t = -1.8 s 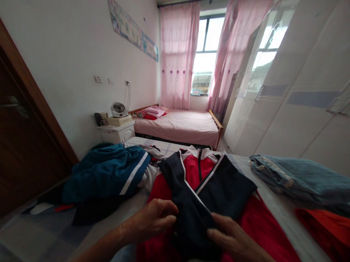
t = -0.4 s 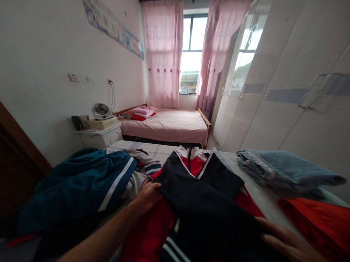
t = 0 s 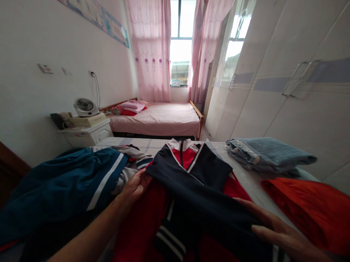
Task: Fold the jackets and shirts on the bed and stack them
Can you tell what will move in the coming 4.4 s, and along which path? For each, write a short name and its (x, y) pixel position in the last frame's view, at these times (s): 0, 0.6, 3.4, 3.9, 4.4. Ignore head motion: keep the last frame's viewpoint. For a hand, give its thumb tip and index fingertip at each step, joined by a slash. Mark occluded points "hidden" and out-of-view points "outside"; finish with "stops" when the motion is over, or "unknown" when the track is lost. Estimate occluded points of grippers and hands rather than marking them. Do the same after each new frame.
red and navy track jacket: (189, 204) (187, 199) (186, 194) (185, 184) (185, 188)
left hand: (148, 170)/(151, 166) (141, 162)/(145, 156) (158, 154)/(158, 150) (165, 145)/(163, 146) unknown
right hand: (250, 223)/(235, 202) (234, 194)/(226, 184) (218, 167)/(213, 161) (200, 148)/(202, 149) (217, 141)/(215, 136)

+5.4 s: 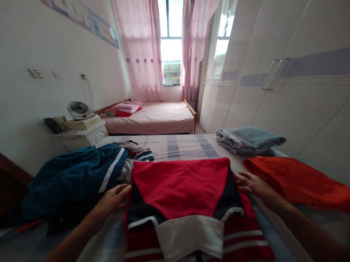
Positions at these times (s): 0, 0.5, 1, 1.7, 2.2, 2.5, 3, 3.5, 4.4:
red and navy track jacket: (185, 204) (188, 197) (189, 188) (189, 188) (187, 189) (192, 186) (216, 181) stops
left hand: (132, 183)/(132, 186) (143, 172)/(141, 161) (145, 167)/(146, 159) (143, 179)/(138, 173) (150, 178)/(150, 169) (165, 165)/(162, 152) (251, 177)/(255, 172) (232, 224)/(234, 197) (228, 218)/(232, 211)
right hand: (238, 175)/(237, 174) (231, 161)/(226, 155) unknown

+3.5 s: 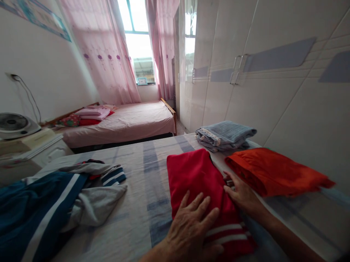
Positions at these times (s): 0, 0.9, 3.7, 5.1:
red and navy track jacket: (201, 193) (200, 192) (246, 169) (246, 169)
teal varsity jacket with grey sleeves: (46, 207) (46, 207) (46, 207) (141, 255)
left hand: (224, 252)/(221, 211) (219, 244)/(222, 231) (159, 205)/(164, 199) (201, 246)/(203, 238)
right hand: (225, 181)/(222, 167) (213, 170)/(214, 167) (191, 174)/(189, 168) unknown

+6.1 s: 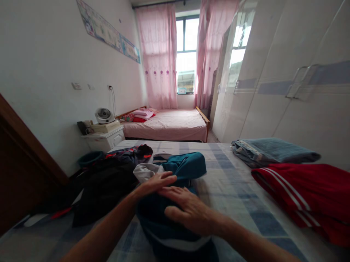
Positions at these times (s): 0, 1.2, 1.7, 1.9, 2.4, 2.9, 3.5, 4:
teal varsity jacket with grey sleeves: (172, 193) (126, 195) (228, 186) (245, 191) (179, 173) (177, 175) (197, 181) (193, 195)
right hand: (169, 206)/(161, 190) (151, 166)/(148, 157) unknown

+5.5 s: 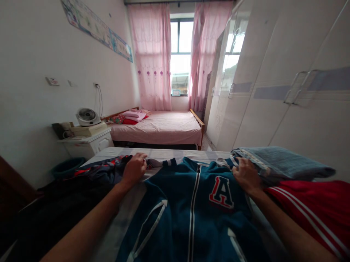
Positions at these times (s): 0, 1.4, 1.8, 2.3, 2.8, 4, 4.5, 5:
teal varsity jacket with grey sleeves: (194, 211) (185, 220) (184, 239) (183, 251) (188, 256) hidden (186, 216) (185, 217)
left hand: (146, 163)/(150, 158) (143, 209)/(143, 201) outside outside outside (186, 202)/(188, 189) (210, 221)/(213, 210) unknown
right hand: (233, 166)/(234, 157) (235, 189)/(233, 187) (259, 261)/outside outside/(241, 261) (283, 261)/(256, 229) unknown

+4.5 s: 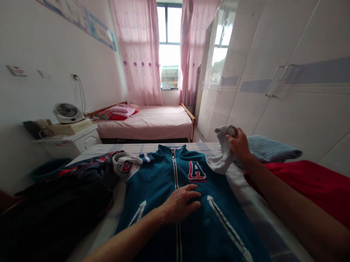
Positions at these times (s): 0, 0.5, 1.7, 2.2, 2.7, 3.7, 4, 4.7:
teal varsity jacket with grey sleeves: (179, 202) (179, 204) (177, 198) (180, 195) (178, 204) (179, 221) stops
right hand: (226, 136)/(227, 131) (221, 184)/(215, 169) (224, 182)/(219, 180) (230, 176)/(226, 174) (228, 184)/(220, 184) stops

